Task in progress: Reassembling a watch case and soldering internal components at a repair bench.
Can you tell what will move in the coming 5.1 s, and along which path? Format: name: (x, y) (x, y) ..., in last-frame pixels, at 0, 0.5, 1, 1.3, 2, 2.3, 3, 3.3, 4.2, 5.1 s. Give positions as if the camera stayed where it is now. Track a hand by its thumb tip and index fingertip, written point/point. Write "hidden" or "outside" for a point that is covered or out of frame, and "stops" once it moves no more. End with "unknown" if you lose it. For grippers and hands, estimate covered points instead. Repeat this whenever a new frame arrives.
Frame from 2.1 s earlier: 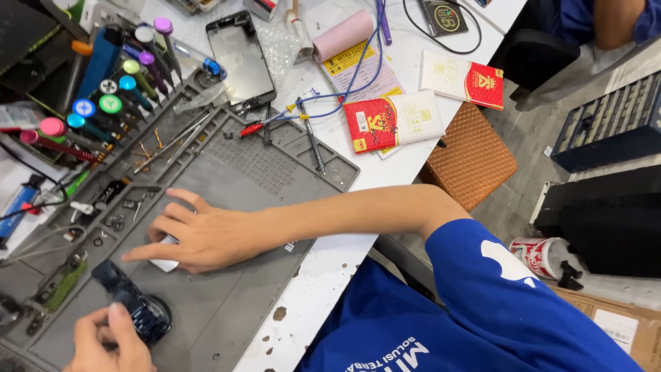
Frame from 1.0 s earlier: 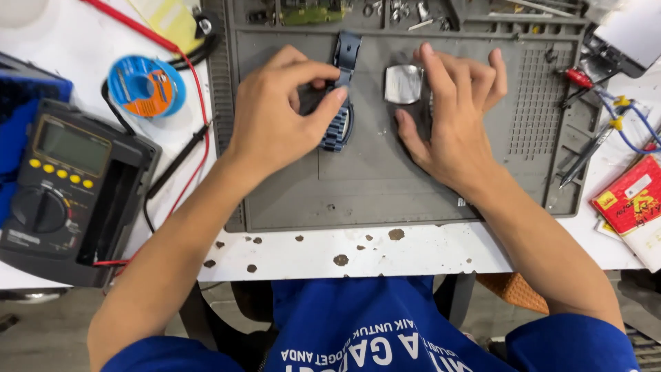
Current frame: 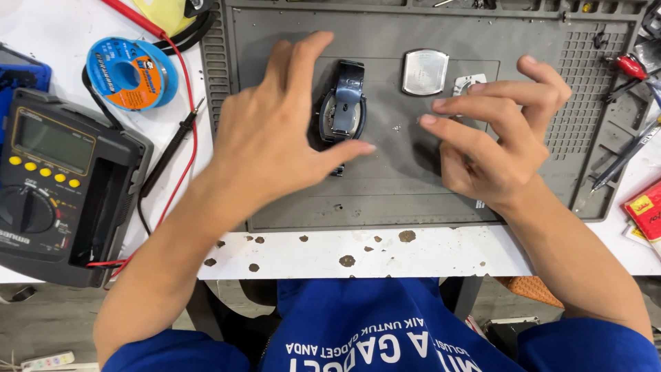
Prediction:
dark blue metal wristwatch: (342, 114) (358, 129) (327, 108) (337, 124) (364, 135) (368, 129) (382, 137) stops
left hand: (374, 149)/(323, 41) (354, 149)/(350, 106) (342, 132)/(316, 81) (352, 146)/(328, 92) (353, 158)/(360, 113) (367, 157)/(332, 132) (356, 125)/(339, 165) (355, 125)/(344, 142) (349, 120)/(333, 161) (355, 117)/(355, 141)
right hand: (468, 118)/(423, 120) (486, 128)/(442, 144) (455, 138)/(416, 145) (455, 132)/(413, 140) (393, 144)/(381, 111) (410, 156)/(399, 135) (402, 143)/(410, 151) (404, 154)/(406, 143) (418, 142)/(423, 146) (422, 152)/(415, 141)

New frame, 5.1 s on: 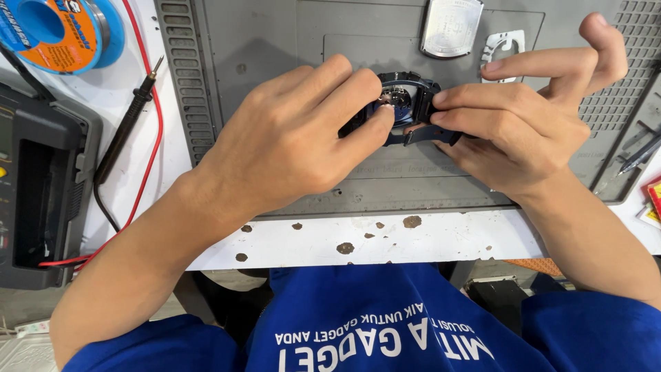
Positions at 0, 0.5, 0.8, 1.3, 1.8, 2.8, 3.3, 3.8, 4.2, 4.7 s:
left hand: (365, 83)/(364, 114) (360, 89)/(348, 133) (354, 92)/(342, 142) (358, 78)/(358, 110) (369, 129)/(364, 95) (387, 138)/(359, 75) (389, 132)/(362, 88) (383, 118)/(360, 113) (340, 104)/(358, 115) (333, 121)/(361, 112)
right hand: (446, 128)/(434, 112) (445, 116)/(436, 114) (436, 119)/(437, 116) (435, 135)/(439, 103) (403, 134)/(445, 89) (412, 128)/(506, 43) (413, 139)/(482, 52) (411, 148)/(471, 53) stops

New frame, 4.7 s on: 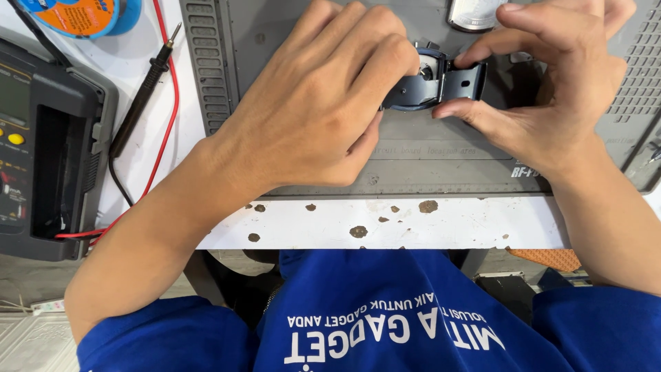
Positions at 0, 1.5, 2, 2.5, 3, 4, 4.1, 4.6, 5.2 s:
dark blue metal wristwatch: (422, 82) (442, 81) (450, 78) (444, 72) (444, 79) (439, 80) (442, 79) (442, 83) (440, 77)
left hand: (358, 93)/(390, 80) (378, 80)/(420, 76) (397, 72)/(432, 81) (414, 81)/(426, 65) (425, 80)/(427, 81) (410, 82)/(431, 88) (407, 85)/(434, 89) (402, 85)/(435, 90) (389, 80)/(425, 79)
right hand: (438, 120)/(511, 22) (471, 118)/(543, 41) (482, 101)/(540, 51) (494, 101)/(540, 59) (461, 103)/(497, 51) (480, 78)/(481, 71) (473, 78)/(484, 69) (480, 86)/(500, 76) (473, 101)/(494, 79)

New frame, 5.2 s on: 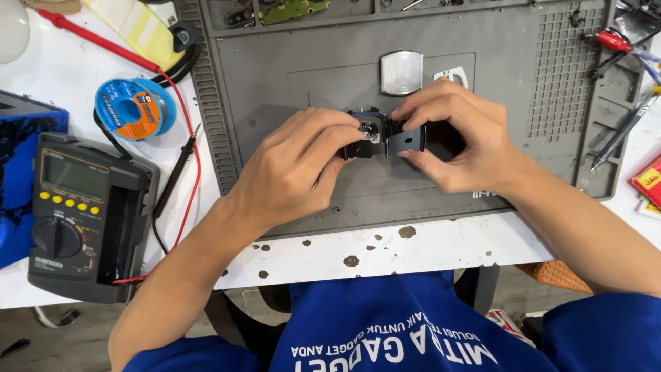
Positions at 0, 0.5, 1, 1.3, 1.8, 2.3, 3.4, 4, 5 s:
dark blue metal wristwatch: (371, 133) (371, 134) (374, 134) (391, 146) (393, 145) (391, 144) (373, 133) (373, 138) (367, 149)
left hand: (336, 140)/(355, 137) (339, 140)/(355, 139) (344, 143)/(357, 136) (367, 150)/(362, 142) (366, 143)/(363, 139) (361, 147)/(359, 139) (364, 149)/(363, 132) (348, 137)/(338, 171) (321, 132)/(328, 165)
right hand: (401, 146)/(411, 129) (400, 142)/(408, 124) (401, 142)/(402, 122) (429, 147)/(413, 139) (428, 152)/(419, 142) (424, 154)/(420, 143) (397, 137)/(398, 122) (394, 149)/(403, 155) (400, 180)/(392, 188)

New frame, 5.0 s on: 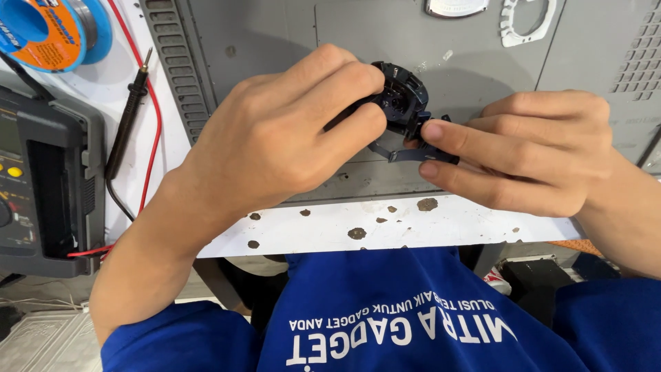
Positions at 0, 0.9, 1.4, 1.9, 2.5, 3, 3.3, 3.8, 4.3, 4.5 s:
dark blue metal wristwatch: (399, 103) (401, 91) (396, 105) (394, 109) (401, 117) (413, 114) (403, 103) (389, 91) stops
black multimeter probe: (127, 121) (127, 121) (127, 121) (127, 121) (117, 91) (108, 106) (103, 114) stops
left hand: (331, 73)/(340, 127) (351, 68)/(361, 116) (501, 338)/(565, 355) unknown
right hand: (439, 151)/(426, 162) (441, 120)/(423, 123) (445, 113)/(423, 108) (420, 116)/(414, 113) (429, 131)/(420, 120) (439, 121)/(430, 132) (448, 122)/(426, 126) (429, 96)/(425, 86) (442, 97)/(424, 96) (441, 97)/(425, 96)

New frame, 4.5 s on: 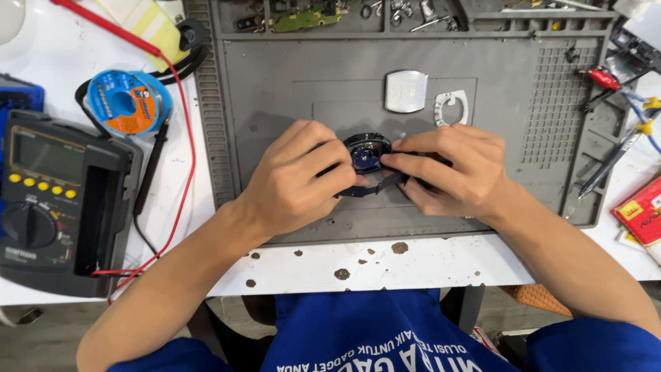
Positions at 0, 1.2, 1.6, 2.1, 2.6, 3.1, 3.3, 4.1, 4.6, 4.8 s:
left hand: (372, 167)/(339, 185) (307, 144)/(321, 160) (307, 142)/(319, 161) (316, 138)/(319, 163) (313, 145)/(316, 170) (312, 149)/(316, 181) (307, 147)/(315, 181) (320, 156)/(324, 158) (336, 160)/(325, 151) (313, 155)/(322, 157)
right hand: (401, 161)/(390, 160) (397, 169)/(388, 160) (400, 179)/(387, 160) (401, 173)/(385, 160) (399, 155)/(386, 161) (394, 164)/(393, 166) (393, 172)/(396, 171) (386, 163)/(388, 145) (386, 155)/(388, 142) (392, 159)/(391, 150)

